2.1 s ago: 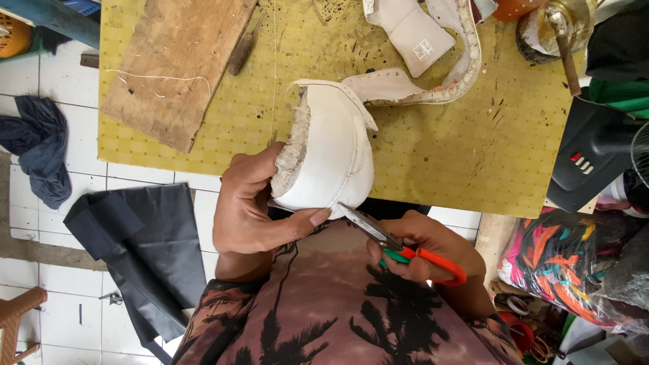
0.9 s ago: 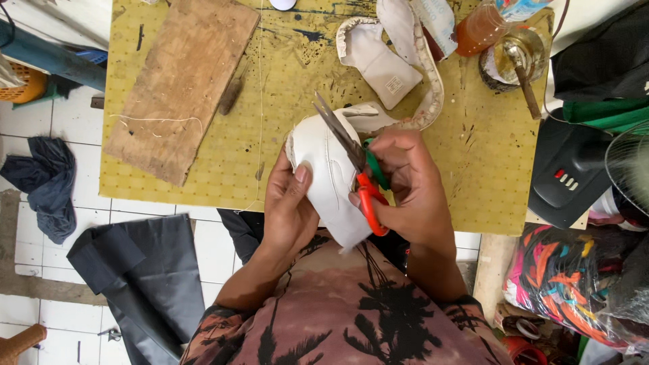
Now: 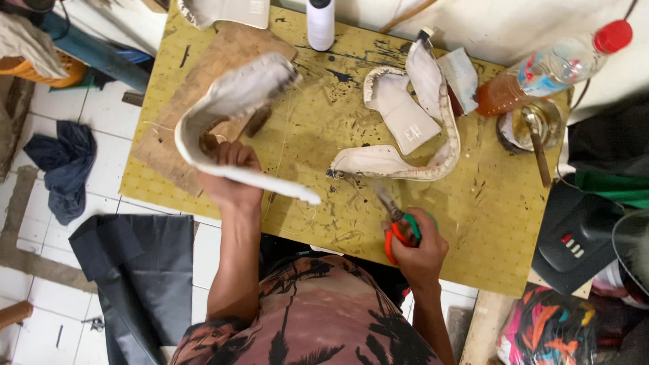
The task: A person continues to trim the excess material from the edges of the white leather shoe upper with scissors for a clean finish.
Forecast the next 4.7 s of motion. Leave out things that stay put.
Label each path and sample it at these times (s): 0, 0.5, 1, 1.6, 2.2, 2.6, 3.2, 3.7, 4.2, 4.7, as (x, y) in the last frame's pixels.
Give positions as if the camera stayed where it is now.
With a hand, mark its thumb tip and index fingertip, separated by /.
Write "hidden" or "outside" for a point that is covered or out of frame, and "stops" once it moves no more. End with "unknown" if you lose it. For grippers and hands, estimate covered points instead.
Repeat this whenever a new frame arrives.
scissors with red and green handles: (398, 216) (391, 211) (391, 211) (392, 214) (389, 213) (387, 218) (381, 222) (382, 209) (388, 197) (387, 192)
white leather shoe upper: (203, 152) (266, 122) (253, 127) stops
left hand: (194, 145)/(208, 139) (247, 147)/(263, 137) (264, 198)/(267, 188) (285, 218)/(290, 209) (289, 223)/(298, 210) (297, 232)/(304, 214) (297, 238)/(302, 220) (304, 227)/(309, 215) (295, 247)/(318, 214) (223, 252)/(238, 220)
right hand: (386, 228)/(409, 216) (382, 225)/(401, 212) (386, 227)/(403, 212) (383, 228)/(400, 215) (385, 232)/(399, 215) (387, 235)/(398, 217) (380, 240)/(391, 221) (379, 224)/(389, 204) (378, 208)/(390, 188) (380, 228)/(377, 185)

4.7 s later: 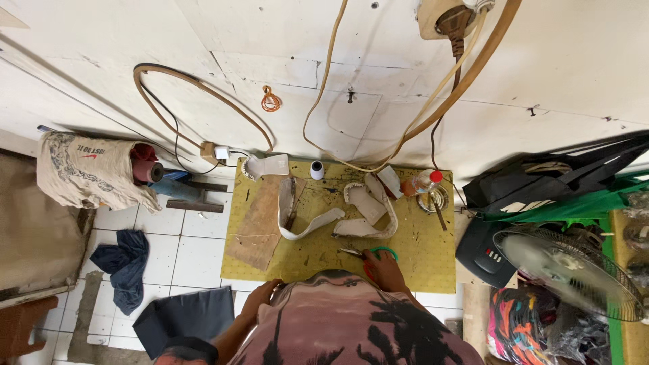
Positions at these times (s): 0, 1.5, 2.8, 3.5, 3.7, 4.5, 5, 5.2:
left hand: (286, 301)/(289, 283) (310, 277)/(314, 248) (303, 292)/(311, 251) (302, 290)/(312, 250) (303, 291)/(313, 248) (307, 289)/(316, 247) (310, 302)/(303, 294) (309, 352)/(300, 351)
right hand: (364, 274)/(358, 252) (358, 267)/(362, 246) (367, 272)/(364, 252) (368, 273)/(365, 251) (367, 272)/(366, 252) (368, 270)/(364, 248) (420, 293)/(417, 285) (426, 305)/(424, 295)

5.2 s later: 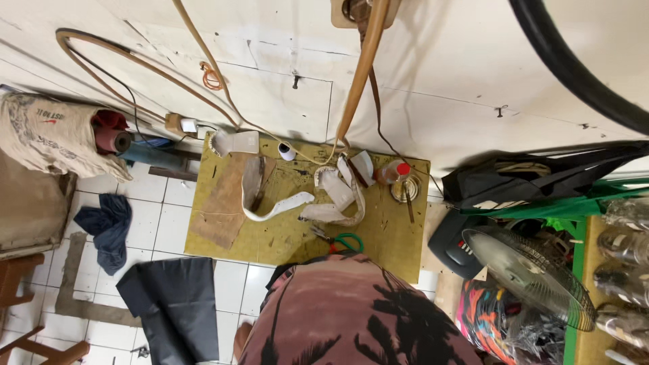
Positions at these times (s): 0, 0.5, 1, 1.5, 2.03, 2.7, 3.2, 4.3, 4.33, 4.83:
white leather shoe upper: (353, 217) (353, 217) (353, 217) (353, 217) (353, 217) (353, 217) (353, 217) (317, 208) (317, 207) (326, 207)
left hand: (265, 335)/(257, 333) (269, 296)/(271, 284) (289, 270)/(300, 259) (285, 284)/(300, 267) (287, 298)/(296, 279) (288, 289)/(294, 273) (287, 290)/(294, 275) (331, 256)/(328, 236) (330, 253)/(325, 233) (318, 236)/(321, 218)
right hand: (387, 293)/(387, 282) (371, 293)/(375, 274) (346, 277)/(343, 267) (350, 276)/(349, 269) (350, 291)/(350, 279) (346, 280)/(348, 263) (349, 239)/(365, 223) (329, 264)/(349, 250) (331, 264)/(351, 248) (332, 256)/(343, 251)

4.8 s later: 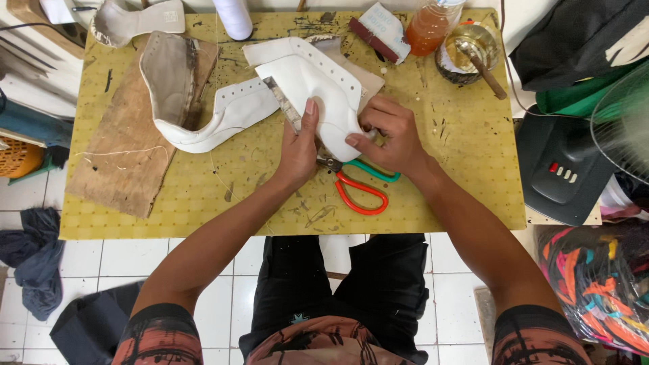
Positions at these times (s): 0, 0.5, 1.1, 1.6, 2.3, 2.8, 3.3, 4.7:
white leather shoe upper: (319, 96) (331, 89) (334, 85) (303, 71) (184, 282) (316, 314) (303, 312) (289, 305)
white shoe tongue with size label: (357, 73) (357, 73) (358, 79) (360, 85) (340, 76) (336, 94) stops
left hand: (308, 107)/(311, 91) (329, 111)/(337, 116) (344, 119)/(345, 111) (316, 113)/(307, 134) (190, 319)/(182, 315) (302, 322)/(308, 312) (272, 331)/(270, 325) (245, 326)/(244, 300)
right hand: (344, 142)/(364, 136) (349, 132)/(375, 142) (387, 112)/(373, 121) (375, 96)/(365, 101) (357, 107)/(363, 113) (262, 116)/(260, 111) (196, 121)/(177, 126) (255, 131)/(256, 111)

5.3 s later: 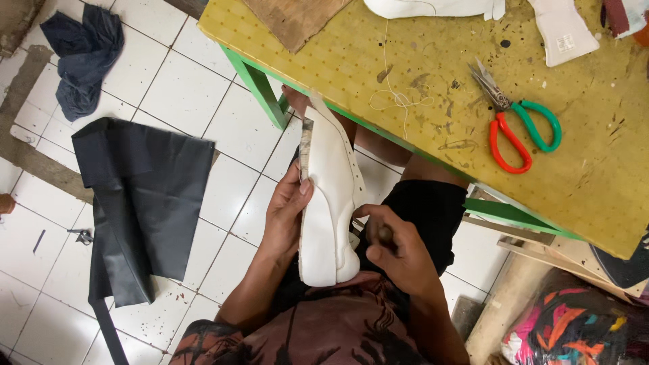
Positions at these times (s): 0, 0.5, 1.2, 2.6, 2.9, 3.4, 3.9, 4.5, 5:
white leather shoe upper: (328, 203) (356, 190) (354, 108) (328, 174) (325, 187) (321, 170) (312, 171) (302, 170) (334, 185)
awl with wooden handle: (382, 234) (401, 263) (418, 170) (409, 211) (429, 238) (398, 201) (385, 192) (373, 175) (406, 201)
left hand: (306, 183)/(318, 161) (349, 209)/(346, 183) (361, 168)/(356, 158) (370, 214)/(365, 188) (344, 221)/(342, 230) (325, 196)/(320, 171) (317, 190)/(318, 170) (300, 189)/(302, 166) (308, 192)/(320, 177)
right hand: (367, 250)/(361, 220) (370, 273)/(394, 276) (395, 173)/(398, 161) (388, 207)/(383, 209) (399, 239)/(436, 193) (365, 208)/(374, 177) (354, 201)/(364, 176) (355, 175)/(363, 149) (415, 194)/(396, 197)

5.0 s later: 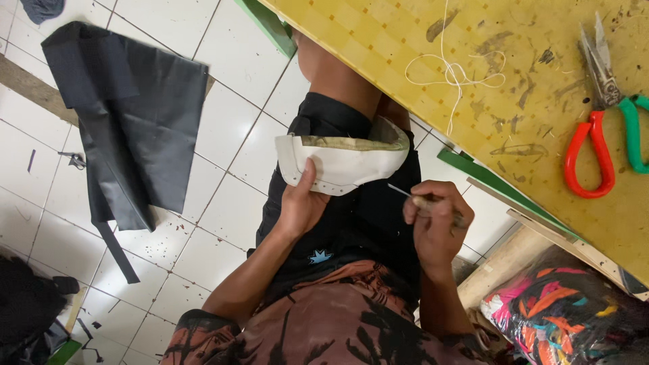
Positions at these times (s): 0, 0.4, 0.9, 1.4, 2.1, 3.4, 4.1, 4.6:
white leather shoe upper: (340, 162) (328, 160) (326, 157) (317, 156) stops
awl with wooden handle: (426, 205) (391, 198) (391, 185) (371, 167) (376, 179) (379, 167) (374, 172) (379, 158)
left hand: (306, 170)/(324, 148) (321, 178)/(331, 152) (319, 173)/(322, 146) (319, 171)/(319, 144) (321, 171)/(322, 147) (328, 179)/(329, 152) (325, 174)/(325, 147) (323, 173)/(324, 147)
right hand: (440, 201)/(414, 194) (372, 197)/(369, 180) (377, 185)/(374, 165) (348, 155)/(353, 141) (366, 166)/(355, 146) (362, 160)/(361, 160) (364, 156)/(354, 160) (356, 154)/(356, 151)

